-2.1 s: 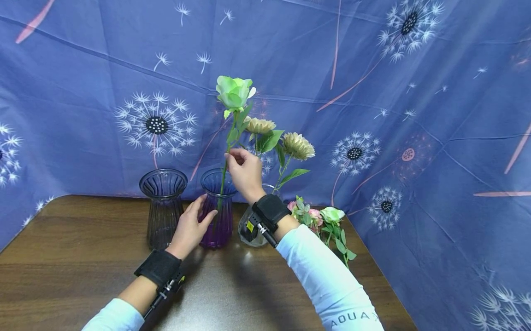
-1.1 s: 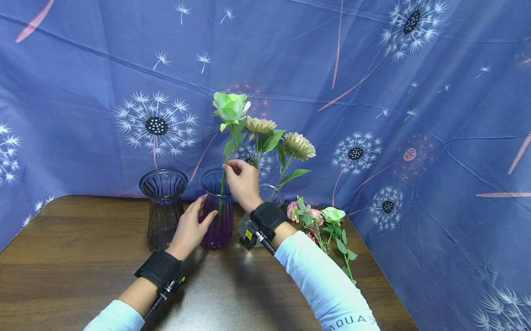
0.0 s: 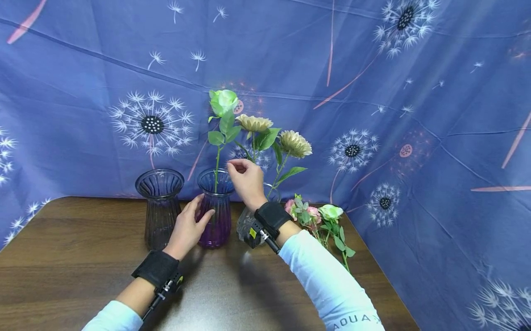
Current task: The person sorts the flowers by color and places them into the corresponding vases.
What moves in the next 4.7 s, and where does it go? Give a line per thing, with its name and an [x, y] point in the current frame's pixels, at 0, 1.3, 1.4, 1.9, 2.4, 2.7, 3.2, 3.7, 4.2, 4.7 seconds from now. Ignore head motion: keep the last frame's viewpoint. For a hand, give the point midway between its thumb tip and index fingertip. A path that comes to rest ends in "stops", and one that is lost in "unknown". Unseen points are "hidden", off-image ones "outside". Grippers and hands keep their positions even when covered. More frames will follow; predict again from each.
right hand: [232, 163] [303, 172] [311, 176] [342, 198] [355, 226] [353, 240] [354, 256] [352, 268] [354, 268] [358, 267]

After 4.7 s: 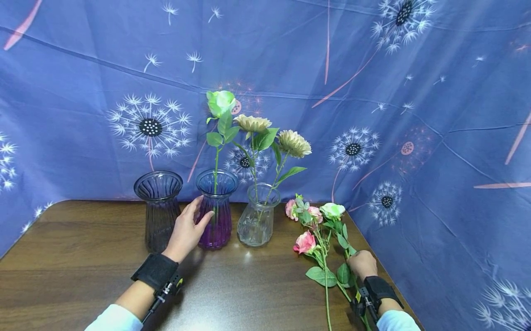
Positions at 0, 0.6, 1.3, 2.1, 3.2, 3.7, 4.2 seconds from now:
pale green rose: [344, 247] [359, 234] [368, 194] [333, 143] [280, 76] [263, 52] [255, 62]
right hand: [360, 267] [367, 246] [374, 202] [335, 150] [282, 74] [267, 46] [257, 60]

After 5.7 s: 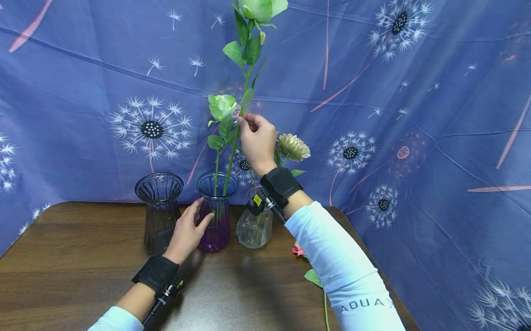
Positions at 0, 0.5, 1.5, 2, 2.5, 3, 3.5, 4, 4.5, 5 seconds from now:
pale green rose: [243, 106] [241, 113] [235, 129] [233, 136] [233, 141] [233, 143] [233, 143] [233, 143] [229, 143] [227, 142]
right hand: [244, 115] [242, 124] [237, 141] [236, 148] [235, 154] [235, 157] stops

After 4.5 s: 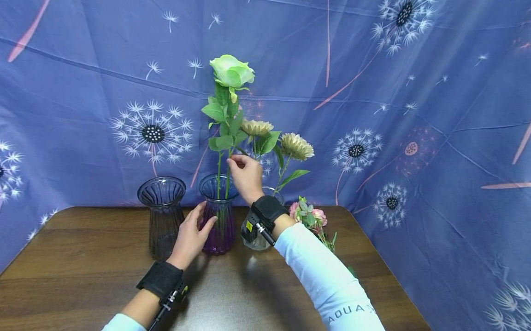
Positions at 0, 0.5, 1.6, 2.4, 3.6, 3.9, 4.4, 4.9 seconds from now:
left hand: [213, 210] [213, 211] [207, 219] [157, 222] [152, 211] [153, 211] stops
right hand: [232, 158] [236, 160] [271, 173] [298, 182] [320, 206] [330, 219] [340, 247] [338, 262]

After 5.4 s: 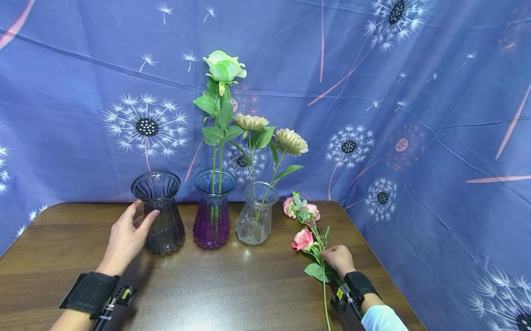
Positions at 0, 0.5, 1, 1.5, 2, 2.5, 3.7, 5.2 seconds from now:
pink multi-bloom flower stem: [319, 239] [320, 238] [326, 237] [326, 240] [328, 235] [346, 220] [353, 184] [326, 152]
right hand: [328, 260] [329, 256] [334, 250] [332, 256] [332, 250] [348, 228] [352, 194] [323, 165]

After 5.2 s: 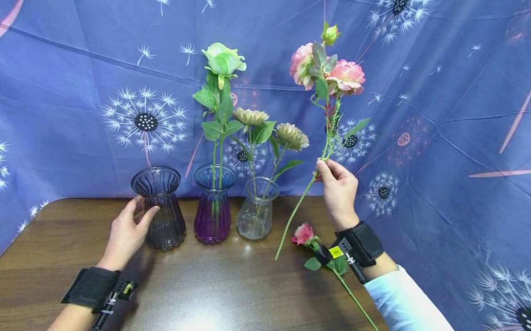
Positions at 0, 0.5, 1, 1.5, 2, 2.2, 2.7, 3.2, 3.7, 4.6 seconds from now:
pink multi-bloom flower stem: [328, 147] [317, 140] [297, 124] [269, 110] [244, 97] [233, 92] [213, 71] [206, 62] [196, 70] [197, 84]
right hand: [324, 161] [312, 155] [291, 143] [264, 126] [238, 111] [227, 103] [209, 79] [200, 67] [192, 74] [192, 92]

